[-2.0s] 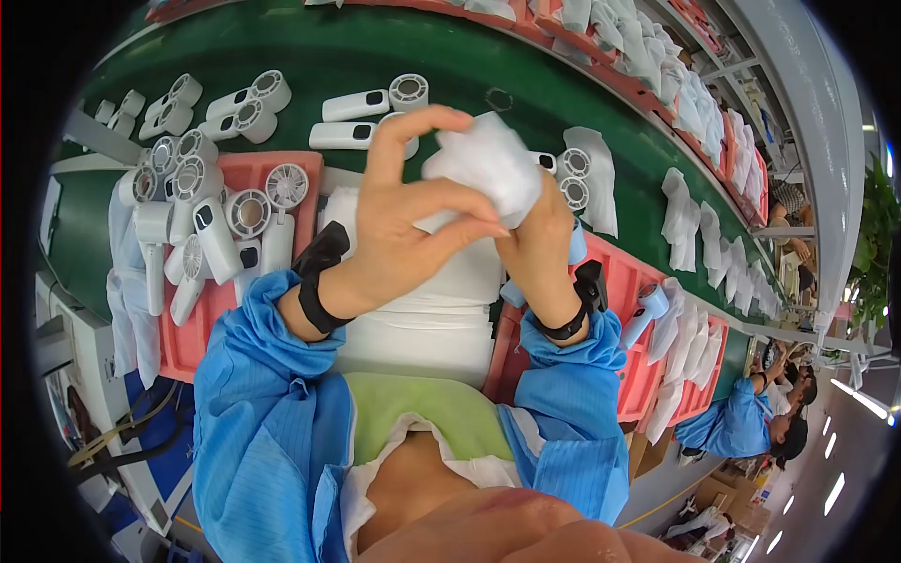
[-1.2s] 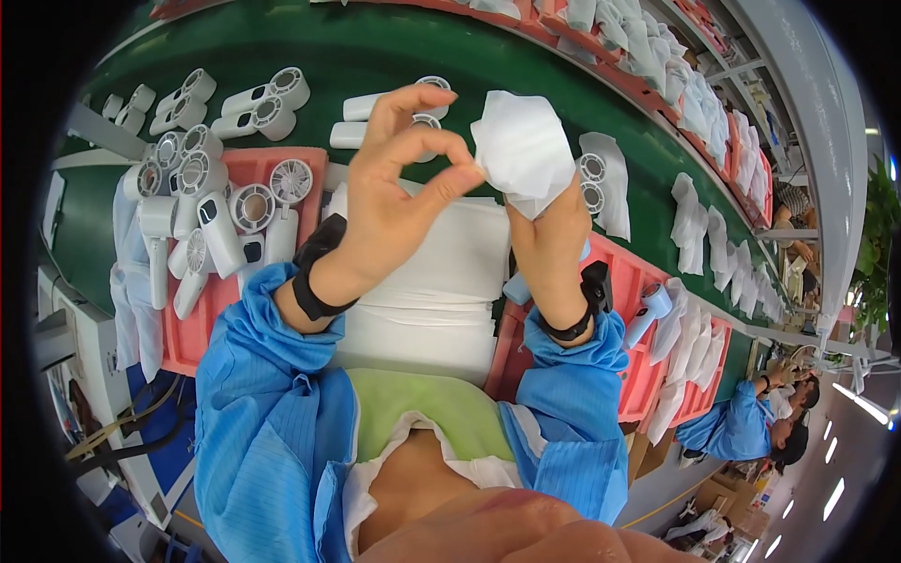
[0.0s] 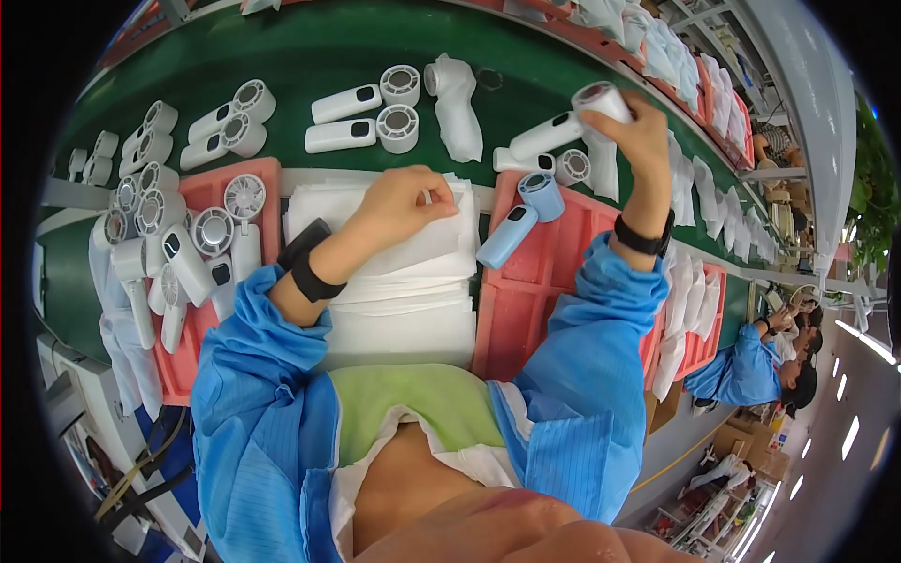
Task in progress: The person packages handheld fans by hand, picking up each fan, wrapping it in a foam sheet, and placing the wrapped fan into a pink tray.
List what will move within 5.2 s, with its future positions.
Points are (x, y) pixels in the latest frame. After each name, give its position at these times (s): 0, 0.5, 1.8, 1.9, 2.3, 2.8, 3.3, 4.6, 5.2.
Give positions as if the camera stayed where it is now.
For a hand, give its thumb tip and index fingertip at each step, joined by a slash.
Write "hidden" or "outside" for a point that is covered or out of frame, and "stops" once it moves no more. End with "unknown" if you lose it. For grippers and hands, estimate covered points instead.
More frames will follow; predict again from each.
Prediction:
white handheld fan: (570, 124) (509, 187) (494, 207) (503, 196) (484, 164) (535, 112) (610, 168) stops
white foam sleeve: (401, 229) (418, 165) (491, 199) (502, 190) (485, 164) (535, 109) (610, 168) stops
white handheld fan: (541, 165) (541, 165) (541, 165) (541, 165) (541, 165) (541, 165) (582, 183) (513, 171) (496, 194)
white foam sleeve: hidden hidden hidden hidden hidden (371, 221) (374, 210) (490, 152) (492, 189)
left hand: (452, 216)/(443, 206) (463, 176)/(456, 177) (478, 228)/(491, 170) (476, 226)/(483, 165) (470, 211)/(461, 185) (447, 228)/(435, 213) (451, 222)/(444, 213) (488, 228)/(523, 207) (486, 261)/(496, 187)
right hand: (586, 128)/(600, 106) (485, 216)/(527, 147) (482, 226)/(516, 159) (478, 231)/(505, 165) (473, 204)/(484, 163) (513, 123)/(536, 121) (590, 197)/(601, 175) (496, 191)/(539, 135) (465, 249)/(487, 187)

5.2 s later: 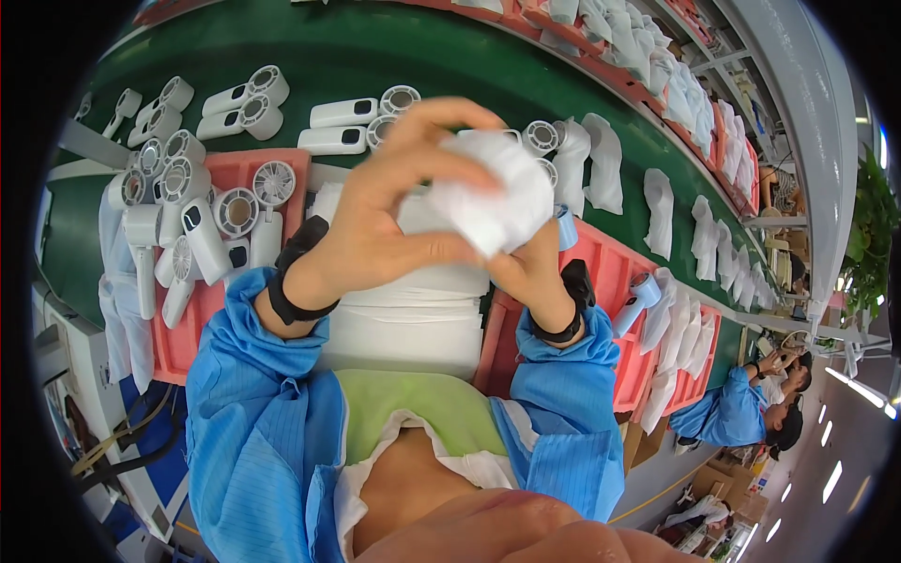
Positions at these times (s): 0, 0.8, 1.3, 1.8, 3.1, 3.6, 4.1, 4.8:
white handheld fan: (493, 194) (486, 119) (519, 153) stops
white foam sleeve: (489, 190) (485, 119) (519, 153) stops
white handheld fan: (528, 138) (528, 138) (493, 149) (559, 165) (471, 229) (508, 194) (476, 192) (480, 177)
white foam sleeve: hidden hidden (377, 230) (380, 232) (440, 180) (461, 174) (473, 181) (473, 175)
left hand: (483, 262)/(492, 188) (463, 158)/(451, 138) (455, 258)/(445, 236) (452, 245)/(441, 235) (426, 169)/(436, 167) (467, 234)/(485, 205) (448, 240)/(449, 175) (436, 206)/(415, 189)
right hand: (463, 249)/(484, 187) (477, 136)/(486, 126) (521, 161)/(514, 137) (575, 173)/(598, 140) (449, 242)/(454, 173) (466, 186)/(516, 144) (447, 231)/(463, 177) (453, 222)/(484, 183)

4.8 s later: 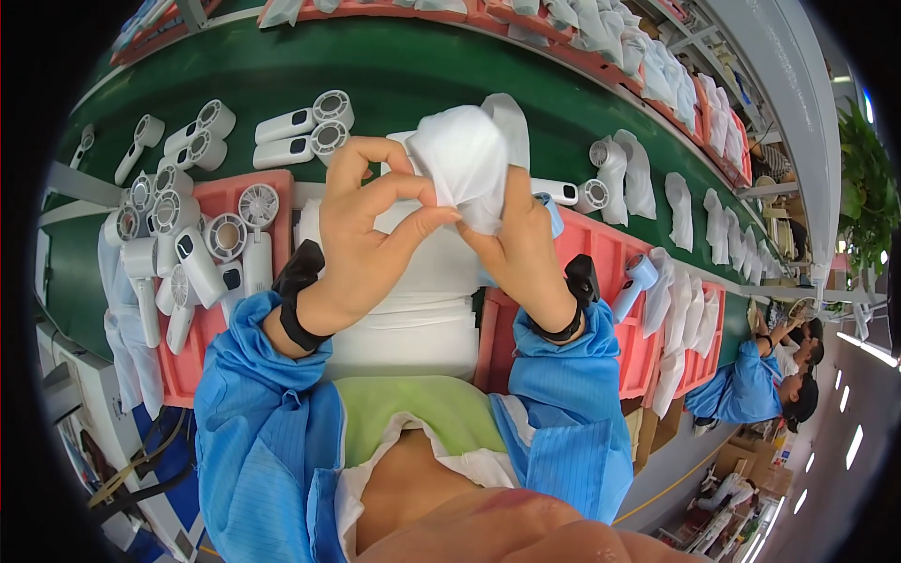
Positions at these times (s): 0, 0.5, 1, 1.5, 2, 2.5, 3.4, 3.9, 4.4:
white handheld fan: (465, 166) (561, 133) (551, 134) stops
white foam sleeve: (465, 166) (560, 133) (551, 134) stops
white handheld fan: (569, 193) (569, 193) (576, 190) (431, 205) (392, 175) (359, 175) (321, 156) (418, 118) (433, 115)
white foam sleeve: hidden (386, 229) (392, 232) (419, 213) (385, 163) (362, 175) (352, 154) (424, 118) (433, 115)
white handheld fan: (453, 145) (453, 145) (453, 145) (453, 145) (453, 145) (453, 145) (453, 145) (453, 145) (498, 158)
left hand: (434, 201)/(411, 184) (474, 249)/(466, 239) (459, 243)/(450, 236) (443, 197)/(434, 200) (434, 219)/(437, 201) (437, 196)/(429, 128) (396, 149)/(384, 140) (455, 221)/(442, 206) (454, 244)/(448, 237)
right hand: (455, 218)/(485, 178) (554, 128)/(576, 131) (593, 207)/(597, 183) (531, 228)/(547, 168) (445, 209)/(446, 129) (423, 240)/(455, 165) (432, 186)/(447, 155) (439, 133)/(456, 126) (549, 166)/(538, 136)

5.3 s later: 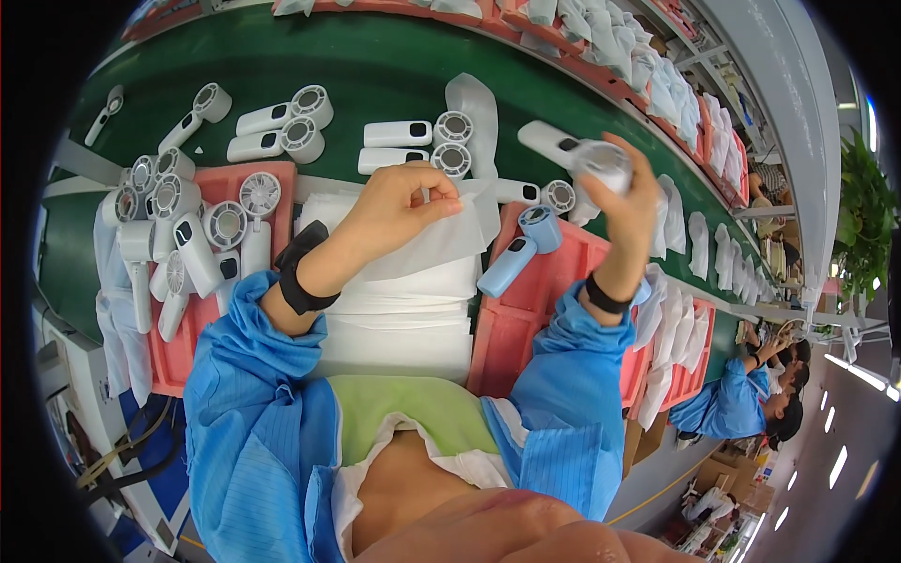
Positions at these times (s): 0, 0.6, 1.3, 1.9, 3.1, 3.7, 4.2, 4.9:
white handheld fan: (574, 153) (531, 233) (577, 218) (429, 206) (397, 155) (357, 157) (396, 148) (406, 160)
white foam sleeve: (429, 229) (438, 192) (408, 174) (414, 133) (401, 114) (370, 123) (402, 139) (399, 155)
left hand: (458, 205)/(449, 198) (440, 179)/(439, 178) (394, 129)/(405, 148) (394, 154)/(405, 169) (407, 214)/(404, 156) (374, 162)/(374, 154) (393, 208)/(414, 175) (401, 201)/(387, 160)
right hand: (583, 172)/(602, 141) (547, 303)/(568, 212) (564, 278)/(616, 201) (451, 251)/(449, 185) (406, 192)/(470, 134) (381, 205)/(402, 144) (412, 181)/(460, 123) (412, 202)/(436, 161)

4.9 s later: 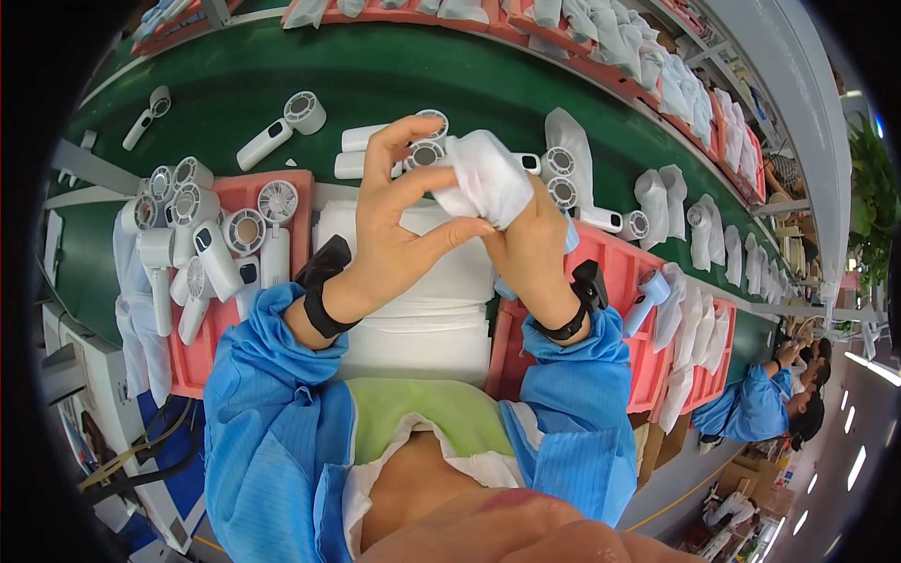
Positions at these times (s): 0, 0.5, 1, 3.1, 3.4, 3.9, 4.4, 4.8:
white handheld fan: (489, 180) (543, 232) (701, 207) stops
white foam sleeve: (486, 177) (547, 226) (701, 207) stops
white handheld fan: (614, 221) (614, 221) (614, 221) (608, 237) (594, 233) (663, 236) (602, 154) (606, 154)
white foam sleeve: hidden hidden (499, 251) (547, 199) (550, 201) (579, 194) (613, 158) (606, 154)
white handheld fan: (539, 163) (539, 163) (539, 163) (539, 163) (539, 163) (539, 163) (539, 163) (615, 187)
left hand: (481, 220)/(467, 179) (477, 190)/(466, 175) (504, 262)/(497, 250) (509, 228)/(538, 187) (494, 223)/(497, 160) (501, 212)/(493, 195) (511, 258)/(505, 243) (506, 253)/(497, 246)
right hand: (478, 215)/(504, 175) (529, 265)/(525, 231) (621, 169)/(636, 167) (517, 215)/(568, 151) (508, 236)/(520, 178) (523, 220)/(543, 177) (554, 145)/(569, 148) (634, 209)/(633, 181)

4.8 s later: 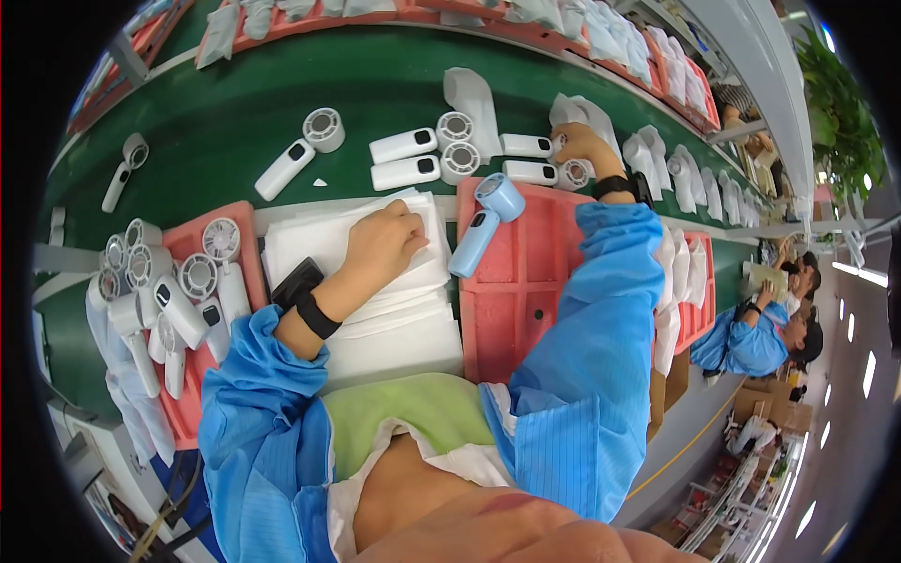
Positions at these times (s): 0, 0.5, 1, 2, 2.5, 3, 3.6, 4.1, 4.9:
white handheld fan: (535, 145) (477, 158) (357, 194) (338, 194) (330, 196) (391, 171) (558, 124) (566, 126) (566, 126)
white foam sleeve: (352, 242) (363, 239) (298, 199) (365, 167) (340, 185) (391, 172) (557, 121) (566, 126) (566, 126)
white handheld fan: (546, 173) (546, 173) (546, 173) (546, 173) (546, 173) (546, 173) (546, 173) (587, 180) (418, 188)
white foam sleeve: hidden hidden hidden hidden hidden hidden (347, 236) (349, 243) (302, 183)
left hand: (422, 239)/(410, 235) (400, 215)/(389, 216) (358, 174)/(348, 175) (415, 228)/(418, 217) (392, 233)/(388, 174) (386, 222)/(372, 202) (422, 246)/(412, 233) (420, 235)/(410, 231) (361, 182)/(358, 190)
right hand: (556, 160)/(551, 134) (537, 157)/(554, 102) (419, 219)/(430, 150) (402, 203)/(402, 147) (388, 231)/(389, 164) (407, 212)/(420, 170) (549, 112)/(569, 117) (611, 189)/(611, 171) (443, 208)/(463, 143)

